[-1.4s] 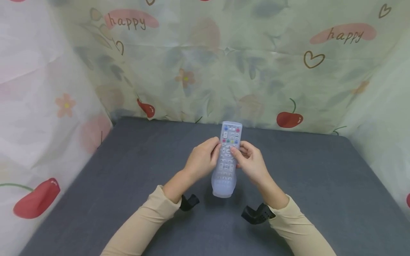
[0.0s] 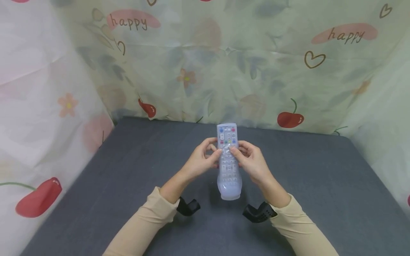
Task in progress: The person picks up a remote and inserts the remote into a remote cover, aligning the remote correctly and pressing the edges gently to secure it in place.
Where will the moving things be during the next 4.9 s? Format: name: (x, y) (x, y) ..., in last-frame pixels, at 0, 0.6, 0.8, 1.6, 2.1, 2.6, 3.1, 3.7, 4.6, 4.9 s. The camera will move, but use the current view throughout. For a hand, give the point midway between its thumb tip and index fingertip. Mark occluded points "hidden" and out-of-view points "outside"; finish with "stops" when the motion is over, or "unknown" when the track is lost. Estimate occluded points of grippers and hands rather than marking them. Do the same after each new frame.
white remote control: (229, 161) (226, 158) (226, 158) (223, 162) (223, 163) (220, 162) (219, 160) (221, 159) (229, 153) (229, 154)
translucent silicone remote cover: (229, 164) (226, 161) (226, 161) (223, 164) (223, 165) (220, 164) (219, 163) (221, 162) (229, 156) (228, 157)
right hand: (229, 145) (223, 155) (224, 157) (225, 157) (231, 151) (231, 154) (231, 156) (228, 149) (236, 140) (234, 140)

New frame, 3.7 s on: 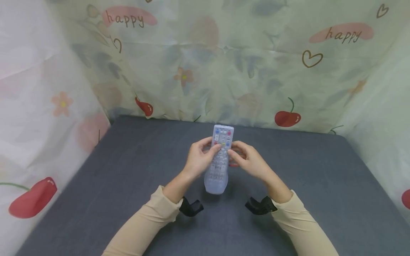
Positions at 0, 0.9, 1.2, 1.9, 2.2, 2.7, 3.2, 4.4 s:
white remote control: (219, 159) (227, 153) (227, 154) (228, 156) (227, 152) (224, 147) (224, 150) (226, 146)
translucent silicone remote cover: (219, 161) (226, 156) (226, 157) (227, 159) (227, 154) (224, 150) (224, 152) (226, 148)
left hand: (220, 142) (221, 147) (221, 148) (222, 152) (222, 148) (218, 143) (218, 146) (215, 147)
right hand: (226, 149) (234, 139) (232, 139) (232, 145) (231, 141) (225, 145) (224, 148) (227, 152)

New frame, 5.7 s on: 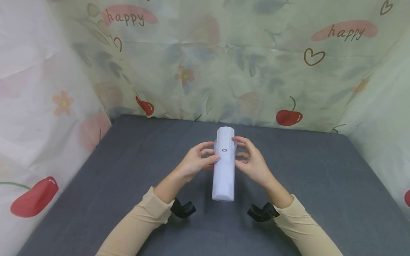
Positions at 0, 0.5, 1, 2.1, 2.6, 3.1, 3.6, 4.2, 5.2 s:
white remote control: (224, 164) (224, 163) (223, 164) (220, 167) (222, 171) (223, 174) (221, 174) (221, 173) (228, 172)
translucent silicone remote cover: (224, 166) (224, 166) (222, 167) (220, 170) (221, 174) (222, 177) (220, 177) (220, 176) (227, 175)
left hand: (216, 149) (218, 152) (221, 148) (222, 147) (223, 149) (225, 153) (225, 153) (226, 152) (232, 152)
right hand: (231, 148) (233, 147) (232, 150) (231, 151) (229, 154) (232, 157) (230, 156) (233, 150) (244, 137)

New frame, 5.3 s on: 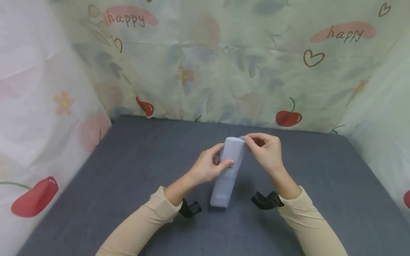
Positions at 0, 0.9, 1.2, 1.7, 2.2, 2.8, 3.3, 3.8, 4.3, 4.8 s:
white remote control: (227, 172) (227, 169) (226, 166) (224, 164) (225, 165) (223, 165) (226, 167) (226, 171) stops
translucent silicone remote cover: (227, 175) (226, 172) (225, 169) (224, 167) (224, 167) (223, 168) (225, 170) (226, 174) stops
left hand: (231, 153) (229, 151) (228, 147) (226, 146) (227, 147) (225, 146) (218, 144) (220, 150) (219, 151) (217, 144)
right hand: (244, 137) (240, 143) (238, 138) (235, 136) (232, 142) (231, 142) (232, 144) (228, 147) (228, 149) (229, 151)

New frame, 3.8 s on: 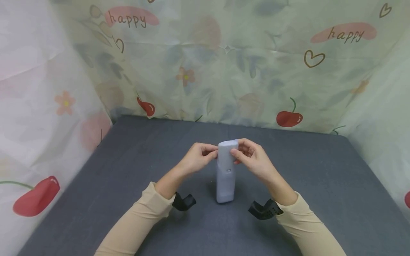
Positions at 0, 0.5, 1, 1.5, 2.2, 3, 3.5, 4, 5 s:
white remote control: (226, 171) (227, 173) (227, 174) (223, 173) (223, 171) (222, 171) (222, 168) (222, 168) (221, 164)
translucent silicone remote cover: (226, 174) (227, 176) (226, 177) (223, 176) (223, 174) (221, 173) (222, 170) (221, 170) (221, 166)
left hand: (221, 150) (220, 151) (218, 144) (215, 141) (216, 144) (219, 144) (223, 146) (222, 146) (221, 141)

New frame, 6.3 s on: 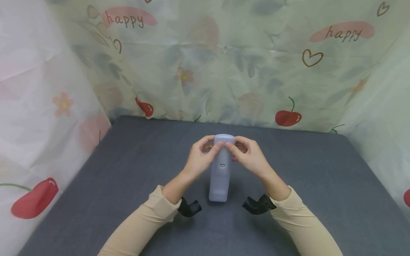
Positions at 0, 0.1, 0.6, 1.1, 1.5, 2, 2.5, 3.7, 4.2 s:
white remote control: (221, 168) (221, 168) (222, 167) (220, 161) (226, 144) (222, 156) (222, 154) (223, 157) (224, 160)
translucent silicone remote cover: (221, 170) (221, 170) (222, 169) (220, 163) (226, 144) (222, 157) (222, 156) (223, 159) (224, 162)
left hand: (221, 140) (221, 140) (220, 139) (215, 134) (212, 140) (215, 147) (215, 145) (217, 150) (219, 158)
right hand: (224, 144) (225, 144) (225, 142) (223, 157) (227, 151) (227, 156) (229, 150) (230, 150) (229, 154)

